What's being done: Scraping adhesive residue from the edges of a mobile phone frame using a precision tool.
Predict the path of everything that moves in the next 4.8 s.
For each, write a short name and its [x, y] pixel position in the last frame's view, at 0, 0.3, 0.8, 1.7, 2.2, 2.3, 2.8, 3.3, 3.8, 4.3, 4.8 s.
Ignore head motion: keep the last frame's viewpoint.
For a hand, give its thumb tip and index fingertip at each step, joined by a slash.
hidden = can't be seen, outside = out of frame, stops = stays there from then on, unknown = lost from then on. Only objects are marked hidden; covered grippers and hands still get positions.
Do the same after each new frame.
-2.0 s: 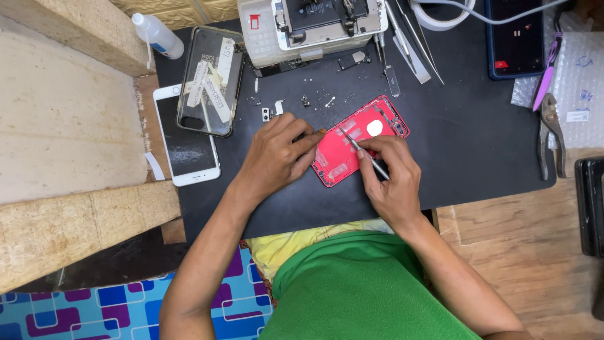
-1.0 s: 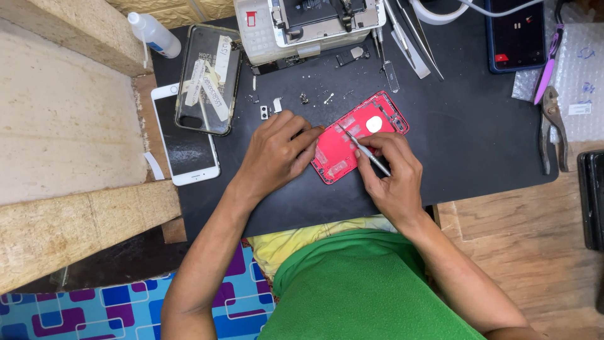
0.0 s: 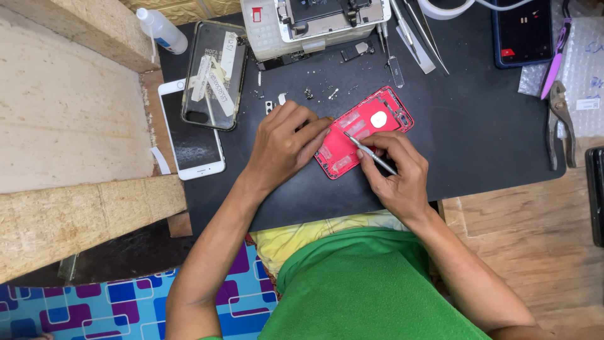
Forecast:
left hand: [328, 126]/[330, 124] [330, 126]/[329, 127] [294, 111]/[294, 112] [294, 114]/[303, 113] [322, 124]/[325, 120] [327, 130]/[327, 127] [329, 129]/[327, 128] [328, 129]/[327, 128] [326, 130]/[326, 129] [324, 131]/[323, 133] [325, 132]/[323, 133]

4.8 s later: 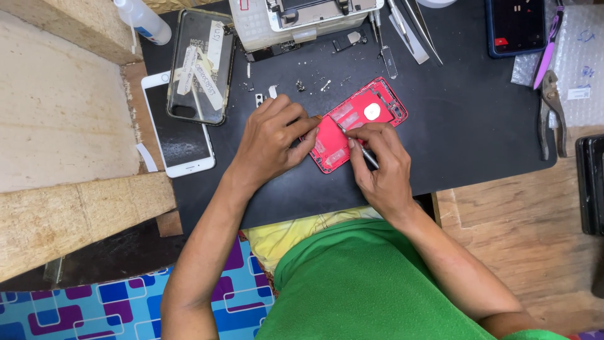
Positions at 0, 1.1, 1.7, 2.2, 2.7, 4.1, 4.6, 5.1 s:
left hand: [319, 125]/[317, 127] [319, 125]/[317, 127] [319, 123]/[322, 117] [321, 120]/[322, 121] [284, 107]/[282, 110] [281, 109]/[284, 110] [283, 108]/[286, 110] [326, 128]/[324, 126]

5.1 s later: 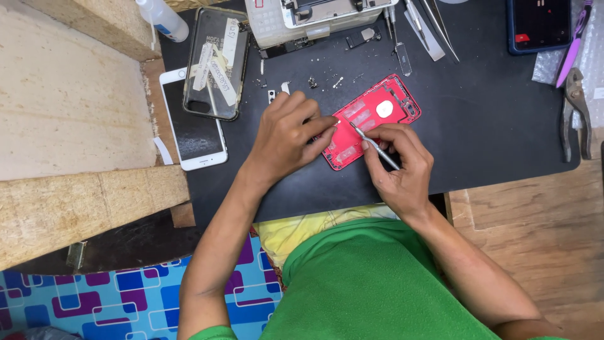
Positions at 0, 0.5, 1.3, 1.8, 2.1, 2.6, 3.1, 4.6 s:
silver precision screwdriver: [375, 145] [377, 146] [376, 146] [376, 146] [376, 145] [380, 141] [391, 130] [385, 127]
tiny metal bracket: [337, 124] [322, 115] [299, 102] [300, 104] [300, 104] hidden hidden hidden
left hand: [337, 125]/[334, 123] [333, 119]/[332, 117] [297, 99]/[297, 101] [293, 101]/[297, 103] [293, 102]/[298, 104] [315, 108]/[317, 102] [333, 120]/[334, 117] [328, 118]/[335, 116]
right hand: [365, 139]/[367, 134] [368, 138]/[371, 133] [367, 138]/[370, 135] [368, 138]/[370, 134] [368, 138]/[370, 134] [371, 134]/[375, 131] [384, 123]/[385, 120] [378, 122]/[380, 117]

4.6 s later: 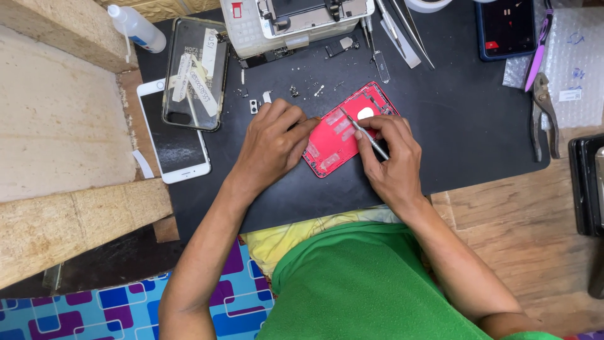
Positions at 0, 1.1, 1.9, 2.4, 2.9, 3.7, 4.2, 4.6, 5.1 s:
left hand: [310, 127]/[316, 125] [310, 126]/[316, 124] [310, 127]/[317, 125] [317, 121]/[318, 114] [307, 112]/[307, 110] [291, 109]/[298, 108] [287, 107]/[293, 106] [289, 106]/[293, 106] [306, 117]/[306, 118]

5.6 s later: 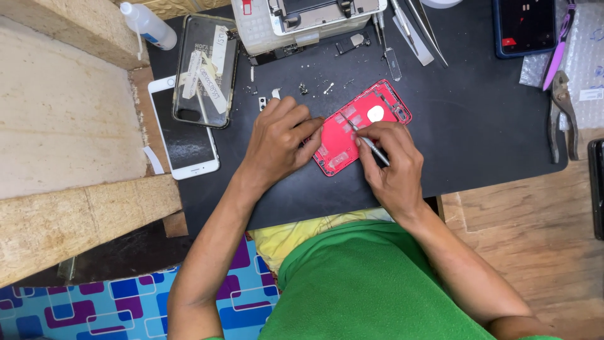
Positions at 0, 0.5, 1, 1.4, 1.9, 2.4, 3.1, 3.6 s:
left hand: [323, 124]/[322, 126] [323, 124]/[323, 125] [323, 123]/[322, 125] [322, 123]/[321, 125] [321, 123]/[321, 125] [321, 122]/[320, 124] [328, 118]/[329, 119] [298, 97]/[300, 95]

